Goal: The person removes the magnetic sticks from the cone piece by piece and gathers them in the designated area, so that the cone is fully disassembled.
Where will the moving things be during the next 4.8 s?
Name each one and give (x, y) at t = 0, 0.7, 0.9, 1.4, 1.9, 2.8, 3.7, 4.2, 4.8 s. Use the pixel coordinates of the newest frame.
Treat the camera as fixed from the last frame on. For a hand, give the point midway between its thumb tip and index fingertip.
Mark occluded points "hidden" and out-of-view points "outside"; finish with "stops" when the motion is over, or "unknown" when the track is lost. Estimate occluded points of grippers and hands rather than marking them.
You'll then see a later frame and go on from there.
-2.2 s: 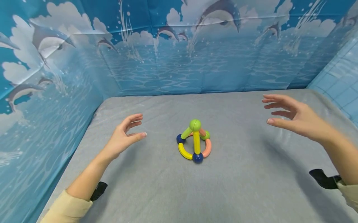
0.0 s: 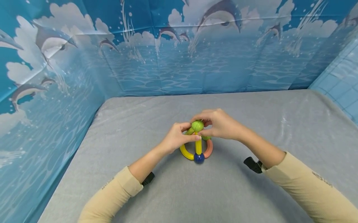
green magnetic ball: (197, 126) (197, 126) (198, 126) (202, 121) (203, 119) (251, 109) (248, 117) stops
right hand: (199, 130) (199, 129) (200, 129) (205, 123) (206, 120) (251, 109) (251, 117) (251, 118) (254, 115)

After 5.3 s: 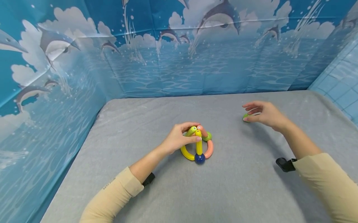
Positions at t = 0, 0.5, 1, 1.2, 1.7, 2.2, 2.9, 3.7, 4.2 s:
straight pink magnetic stick: (203, 131) (203, 131) (203, 131) (203, 131) (203, 130) (204, 125) (203, 123) (202, 120) (202, 119)
left hand: (206, 131) (193, 131) (190, 138) (191, 138) stops
right hand: (248, 113) (230, 120) (212, 131) (208, 133) (207, 135) (208, 131) (207, 130) (207, 128) (207, 125)

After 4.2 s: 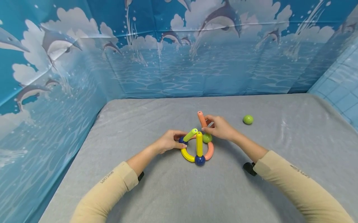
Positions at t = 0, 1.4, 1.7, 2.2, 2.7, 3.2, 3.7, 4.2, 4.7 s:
straight pink magnetic stick: (202, 120) (257, 102) (259, 107) (257, 116) (254, 118) stops
right hand: (207, 127) (260, 108) (265, 111) (262, 121) (260, 123) (267, 122) (254, 121) (223, 139) (207, 149)

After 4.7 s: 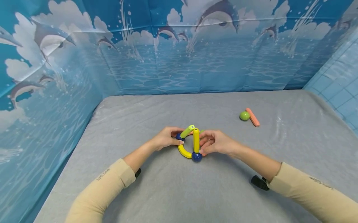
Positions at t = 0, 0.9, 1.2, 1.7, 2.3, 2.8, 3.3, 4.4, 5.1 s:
straight yellow magnetic stick: (196, 141) (196, 140) (198, 142) (201, 140) (220, 124) (242, 115) (254, 114) (262, 115) (259, 117)
right hand: (204, 146) (200, 147) (201, 147) (203, 145) (223, 132) (245, 121) (258, 120) (268, 121) (266, 121)

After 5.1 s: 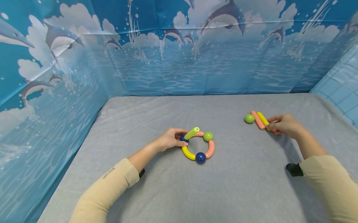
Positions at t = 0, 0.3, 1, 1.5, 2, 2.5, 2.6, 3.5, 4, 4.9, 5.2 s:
right hand: (272, 124) (272, 124) (257, 118) (229, 127) (209, 134) (198, 138) (197, 138) (193, 136) (192, 133) stops

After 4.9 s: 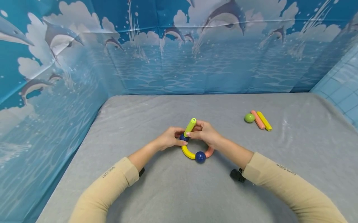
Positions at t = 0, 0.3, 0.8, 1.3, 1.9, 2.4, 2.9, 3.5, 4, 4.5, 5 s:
straight lime green magnetic stick: (190, 127) (191, 127) (188, 124) (203, 118) (255, 107) (263, 116) (271, 123) stops
left hand: (194, 138) (194, 138) (194, 138) (194, 138) (194, 138) (194, 138) (194, 138) (196, 134) (208, 133) (209, 134) (200, 132)
right hand: (193, 131) (193, 131) (192, 129) (208, 122) (258, 110) unknown

